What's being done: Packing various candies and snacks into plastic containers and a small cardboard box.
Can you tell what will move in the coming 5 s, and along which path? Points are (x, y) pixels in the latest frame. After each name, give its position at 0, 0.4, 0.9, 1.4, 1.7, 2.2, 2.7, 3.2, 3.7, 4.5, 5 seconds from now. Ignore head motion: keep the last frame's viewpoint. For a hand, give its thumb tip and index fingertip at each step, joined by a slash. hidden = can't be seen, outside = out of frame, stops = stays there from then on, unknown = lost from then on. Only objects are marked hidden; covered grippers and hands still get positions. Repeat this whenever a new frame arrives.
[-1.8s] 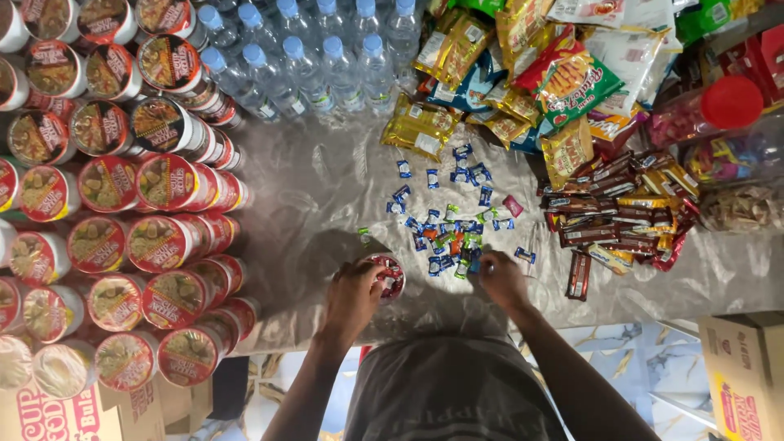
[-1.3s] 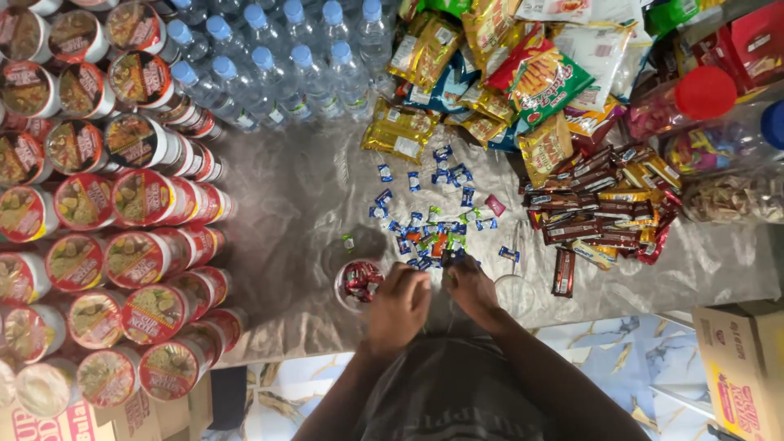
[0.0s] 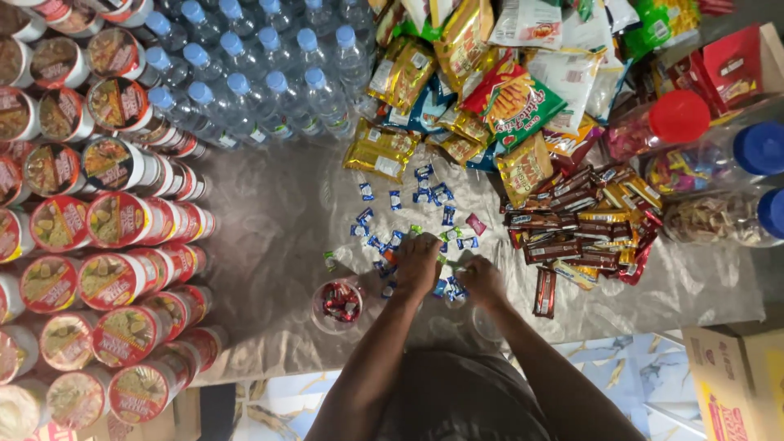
green wrapped candy: (328, 258) (328, 258) (328, 258) (328, 258) (328, 258) (328, 258) (327, 254) (319, 279) hidden hidden hidden
bunch of green wrapped candies: (448, 263) (446, 234) (454, 227) (413, 266) (387, 286) (368, 304) (354, 304) (347, 293) stops
orange wrapped candy: hidden hidden (425, 256) (425, 256) (425, 256) (425, 256) (425, 256) (425, 256) (425, 256) (425, 256) (449, 255)
left hand: (436, 259)/(437, 239) (437, 259)/(429, 253) (386, 297)/(391, 288) (329, 311)/(330, 300) (331, 310)/(332, 294) (323, 329)/(325, 315) (331, 261)/(314, 248) (313, 289)/(310, 274) (327, 321)/(322, 310) (405, 266)/(400, 247) (394, 251)/(390, 248)
right hand: (457, 274)/(466, 266) (452, 239)/(458, 228) (454, 237)/(461, 227) (380, 282)/(389, 273) (354, 308)/(360, 297) (336, 329)/(343, 315) (327, 328)/(329, 305) (420, 265)/(414, 262) (412, 236)/(410, 229) (450, 283)/(445, 274) (418, 273)/(416, 258)

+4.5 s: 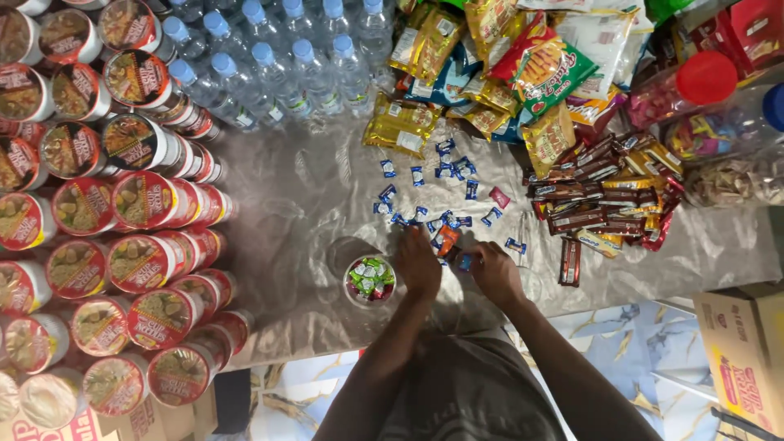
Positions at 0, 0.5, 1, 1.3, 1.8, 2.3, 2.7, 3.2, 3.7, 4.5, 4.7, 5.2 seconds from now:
orange wrapped candy: (448, 235) (470, 234) (489, 233) (499, 233) stops
left hand: (426, 246)/(420, 226) (414, 231)/(410, 229) (442, 233)/(443, 229) (465, 233)/(463, 221) (461, 254)/(463, 245) (451, 242)/(455, 229) (461, 238)/(469, 241) (449, 249)/(452, 241) (459, 250)/(457, 243) (439, 261)/(443, 250) (440, 265)/(441, 253) (336, 291)/(345, 276)
right hand: (473, 259)/(469, 251) (439, 252)/(436, 237) (483, 232)/(492, 229) (513, 239)/(519, 229) (506, 250)/(513, 243) (503, 254)/(496, 246) (481, 263)/(479, 252) (468, 258)/(470, 250) (523, 263)/(528, 258) (479, 259)/(474, 250) (452, 261)/(451, 249) (392, 276)/(385, 262)

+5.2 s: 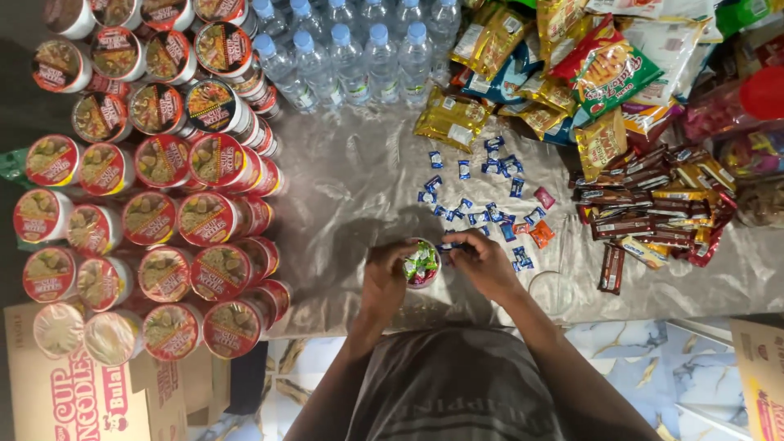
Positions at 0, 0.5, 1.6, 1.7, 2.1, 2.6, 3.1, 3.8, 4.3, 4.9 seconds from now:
bunch of blue wrapped candies: hidden hidden hidden hidden hidden (523, 219) (448, 248) (417, 266) stops
left hand: (398, 262)/(411, 247) (394, 246)/(404, 236) (489, 221)/(501, 207) (492, 220)/(498, 212) (493, 217)/(493, 214) (474, 229)/(470, 216) (403, 268)/(407, 257) (476, 300)/(475, 295) (458, 273)/(457, 254) (455, 251)/(439, 229)
right hand: (453, 254)/(446, 240) (472, 249)/(469, 241) (508, 219)/(513, 209) (526, 218)/(528, 212) (544, 221)/(529, 205) (524, 219)/(527, 212) (444, 257)/(447, 244) (485, 250)/(482, 244) (493, 256)/(496, 250) (485, 254)/(490, 243)

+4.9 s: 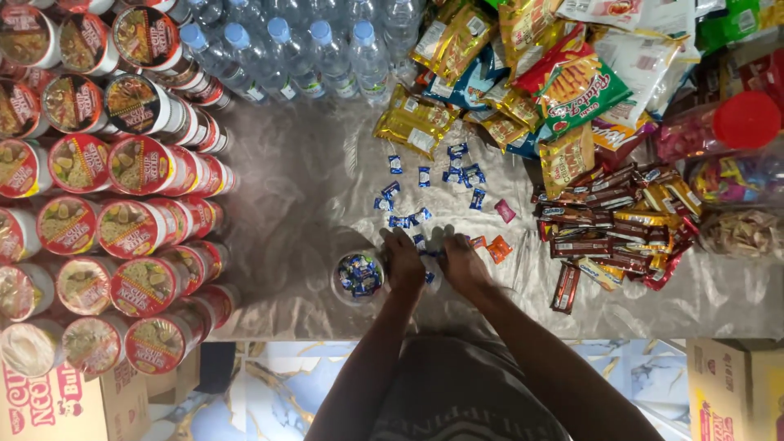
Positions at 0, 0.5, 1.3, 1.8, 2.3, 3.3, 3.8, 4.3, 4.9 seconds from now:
bunch of blue wrapped candies: (428, 251) (429, 282) (424, 259) (379, 272) (369, 281) hidden hidden hidden hidden
left hand: (410, 254)/(394, 231) (427, 245)/(419, 235) (365, 287)/(349, 268) (333, 266)/(335, 258) (379, 218)/(378, 213) (384, 194)/(385, 192) (392, 194)/(394, 182) (373, 236)/(360, 229) (353, 293)/(350, 273)
right hand: (439, 260)/(445, 249) (427, 284)/(430, 269) (422, 263)/(433, 255) (362, 286)/(372, 270) (410, 266)/(415, 245) (432, 220)/(431, 213) (461, 205)/(463, 201) (464, 205)/(472, 203) (431, 231)/(440, 224)

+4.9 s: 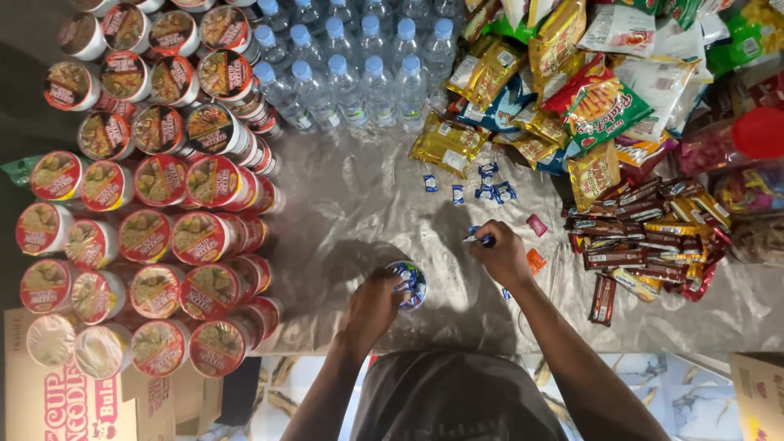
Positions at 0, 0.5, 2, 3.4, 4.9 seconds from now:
left hand: (404, 300)/(400, 282) (412, 302)/(416, 283) (449, 202)/(444, 187) (470, 195)/(469, 187) (409, 296)/(409, 268)
right hand: (473, 244)/(482, 237) (420, 293)/(424, 282) (511, 213)/(509, 186) (501, 221)/(502, 201) (442, 270)/(447, 256)

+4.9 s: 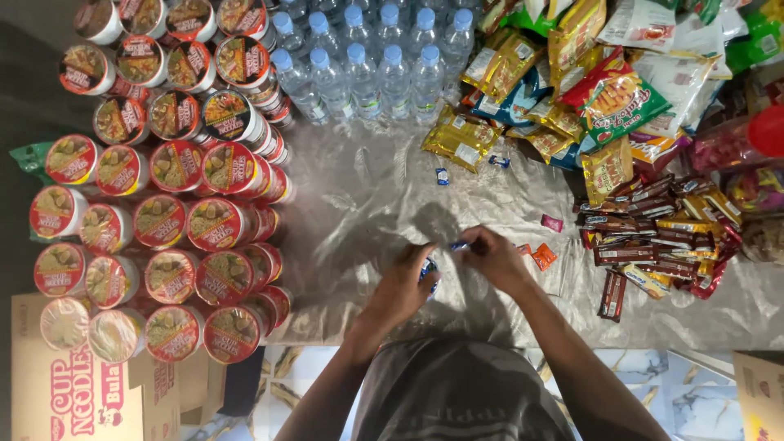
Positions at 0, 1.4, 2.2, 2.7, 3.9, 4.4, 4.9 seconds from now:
small clear plastic jar: (425, 277) (425, 277) (425, 277) (429, 275) (419, 282) (448, 276) (525, 309)
blue and white wrapped candy: (442, 176) (439, 170) (414, 263) hidden hidden hidden hidden
left hand: (434, 275)/(434, 247) (459, 184)/(450, 169) (422, 266)/(420, 253) (445, 309)/(416, 250) (450, 299)/(426, 276) (469, 300)/(434, 255) (516, 334)/(518, 273)
right hand: (463, 253)/(468, 240) (495, 182)/(489, 167) (450, 244)/(454, 236) (446, 288)/(443, 282) (538, 252)/(530, 245) (543, 333)/(560, 285) (546, 348)/(539, 291)

